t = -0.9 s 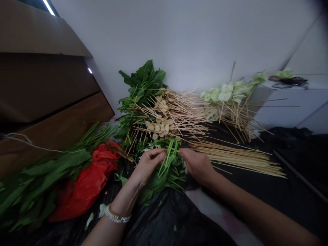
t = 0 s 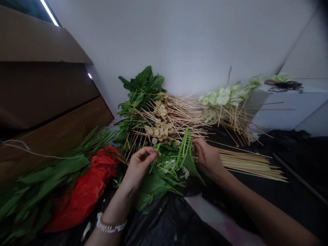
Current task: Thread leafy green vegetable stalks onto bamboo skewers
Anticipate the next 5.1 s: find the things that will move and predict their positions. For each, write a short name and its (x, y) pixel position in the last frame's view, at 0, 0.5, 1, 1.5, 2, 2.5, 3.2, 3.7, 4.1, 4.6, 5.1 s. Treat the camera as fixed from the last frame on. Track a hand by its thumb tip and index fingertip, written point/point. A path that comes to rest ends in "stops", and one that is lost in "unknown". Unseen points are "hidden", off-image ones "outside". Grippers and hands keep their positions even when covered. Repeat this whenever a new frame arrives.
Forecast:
bamboo skewer with leafy greens: (189, 143) (181, 150) (186, 145) (181, 149) (175, 158) (175, 157) (175, 159) (174, 160) (175, 160) (175, 161) (188, 147)
leafy green stalk: (153, 164) (168, 163) (176, 152) hidden hidden hidden hidden hidden hidden hidden hidden
leafy green stalk: hidden hidden (166, 183) (157, 166) (158, 170) (158, 169) (158, 170) (159, 171) (160, 171) (160, 173) (176, 158)
left hand: (158, 154)/(157, 152) (165, 160)/(164, 156) (176, 191)/(177, 189) (158, 153)/(157, 149) (161, 155)/(161, 152) (163, 156)/(162, 153) (163, 156)/(163, 155) (164, 157)/(162, 156) (168, 159)/(165, 158) (168, 160)/(165, 158) (166, 158)/(163, 157)
right hand: (195, 145)/(191, 147) (189, 152)/(184, 154) (193, 147)/(189, 147) (189, 153)/(183, 153) (182, 163)/(175, 162) (182, 163)/(175, 162) (181, 163)/(175, 163) (180, 164)/(175, 164) (181, 165)/(176, 166) (180, 166)/(176, 168) (193, 149)/(189, 150)

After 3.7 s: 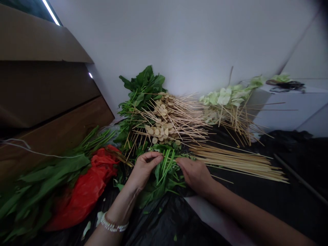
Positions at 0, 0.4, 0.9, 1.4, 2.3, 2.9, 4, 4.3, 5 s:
bamboo skewer with leafy greens: (174, 160) (175, 160) (175, 161) (188, 147) (191, 145) (176, 159) (174, 160) (175, 159) (191, 142)
leafy green stalk: (159, 171) (160, 171) (160, 173) (176, 159) (179, 156) hidden hidden hidden hidden
leafy green stalk: hidden hidden hidden (156, 171) (160, 165) (159, 168) (160, 170) (162, 168) hidden
left hand: (164, 157)/(162, 156) (168, 159)/(165, 158) (168, 160)/(165, 158) (166, 158)/(163, 157) (165, 158)/(165, 156) (163, 155)/(161, 153) (166, 160)/(163, 158) (164, 156)/(164, 155) (178, 185)/(179, 186)
right hand: (180, 165)/(175, 165) (181, 165)/(176, 166) (180, 166)/(176, 168) (194, 149)/(189, 150) (196, 145)/(192, 147) (182, 162)/(178, 164) (181, 165)/(176, 166) (183, 163)/(178, 164) (198, 144)/(194, 145)

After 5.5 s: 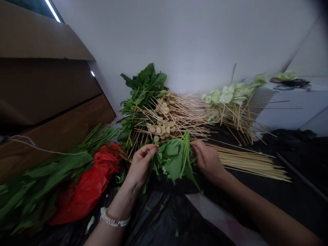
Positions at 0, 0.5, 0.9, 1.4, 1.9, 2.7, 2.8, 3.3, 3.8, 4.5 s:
bamboo skewer with leafy greens: (187, 146) (174, 161) (173, 164) (176, 157) (175, 157) (174, 157) (174, 157) (174, 160) (174, 161) (173, 158)
leafy green stalk: (155, 159) (152, 154) (157, 155) (160, 162) (160, 163) (163, 165) (163, 165) hidden hidden hidden
left hand: (158, 149)/(157, 148) (149, 145)/(148, 145) (156, 149)/(156, 147) (165, 153)/(163, 150) (166, 154)/(164, 151) (168, 156)/(165, 154) (168, 156)/(165, 154) (172, 161)/(171, 157) (172, 162)/(172, 160) (165, 155)/(162, 154)
right hand: (194, 148)/(189, 150) (183, 165)/(176, 166) (180, 167)/(176, 170) (182, 161)/(178, 162) (182, 161)/(178, 162) (181, 162)/(177, 164) (181, 163)/(177, 165) (179, 165)/(175, 167) (179, 166)/(175, 171) (179, 163)/(177, 169)

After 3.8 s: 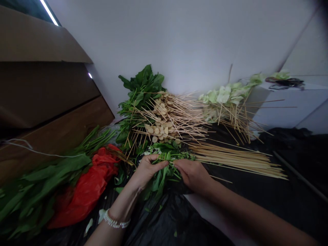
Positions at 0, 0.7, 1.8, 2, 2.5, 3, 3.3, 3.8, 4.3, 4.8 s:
bamboo skewer with leafy greens: (172, 162) (171, 159) (165, 148) (163, 146) (179, 58) (148, 92) (148, 92) hidden hidden hidden
left hand: (170, 163)/(170, 160) (163, 156)/(161, 155) (157, 150)/(151, 144) (154, 148)/(145, 139) (163, 157)/(158, 142) (160, 157)/(158, 142) (160, 157)/(158, 142) (156, 153)/(153, 140) (162, 156)/(165, 154) (164, 162)/(167, 158)
right hand: (177, 167)/(173, 171) (177, 163)/(175, 170) (182, 157)/(179, 163) (188, 152)/(184, 158) (190, 87)/(186, 85) (158, 96)/(155, 95) (158, 101)/(156, 103) unknown

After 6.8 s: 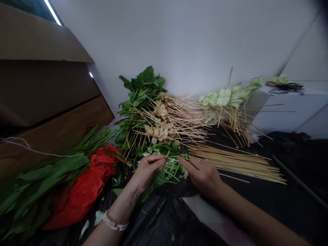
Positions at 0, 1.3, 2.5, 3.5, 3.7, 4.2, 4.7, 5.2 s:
bamboo skewer: (192, 163) (198, 160) (192, 163) (193, 165) (192, 167) (190, 170) (194, 165) (194, 166)
thin green stalk: (167, 157) (184, 159) (177, 158) (177, 160) (177, 161) (177, 163) (181, 161) (180, 161)
thin green stalk: hidden (162, 160) (166, 154) (168, 155) (168, 156) (171, 165) (177, 162) (176, 163)
left hand: (168, 161)/(167, 158) (166, 158)/(167, 158) (165, 159)/(166, 156) (168, 159)/(167, 157) (168, 160)/(166, 159) (172, 166)/(171, 167) (161, 168)/(159, 168) (158, 177)/(156, 177)
right hand: (188, 165)/(179, 159) (192, 160)/(187, 159) (188, 164)/(182, 160) (188, 165)/(181, 161) (187, 167)/(180, 163) (184, 170)/(177, 168) (190, 164)/(183, 163) (190, 165)/(182, 164)

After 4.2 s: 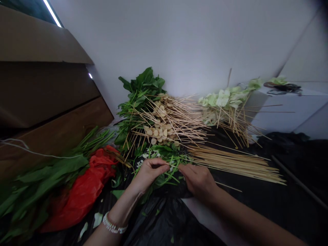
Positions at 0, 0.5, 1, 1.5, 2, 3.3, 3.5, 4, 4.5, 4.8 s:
bamboo skewer: (190, 171) (194, 166) (193, 167) (190, 169) (190, 169) (188, 174) (186, 175) (197, 159) (194, 161) (188, 167)
thin green stalk: (176, 165) (180, 162) (180, 162) (177, 165) (176, 165) (175, 168) (173, 171) (195, 163) (189, 169) (177, 168)
thin green stalk: (171, 166) (177, 163) (176, 164) (174, 166) (173, 166) (173, 169) (171, 172) (193, 162) (187, 168) (175, 168)
stalk with broad green leaf: hidden (142, 192) (142, 191) (153, 178) (155, 178) (159, 179) (162, 182) (180, 195) (173, 193) (164, 179)
small green stalk: hidden hidden hidden hidden hidden hidden hidden (172, 178) (166, 169) (163, 160)
left hand: (172, 168)/(171, 169) (160, 169)/(159, 169) (157, 178)/(155, 179) (165, 163)/(162, 160) (166, 164)/(163, 162) (169, 167)/(165, 166) (174, 172)/(169, 170) (171, 176)/(170, 177) (167, 169)/(168, 170) (164, 161)/(163, 160)
right hand: (184, 172)/(176, 169) (190, 165)/(183, 164) (189, 166)/(182, 165) (186, 169)/(178, 167) (184, 169)/(178, 167) (182, 172)/(175, 172) (181, 174)/(174, 174) (196, 163)/(189, 160) (194, 164)/(186, 162) (187, 169)/(180, 167)

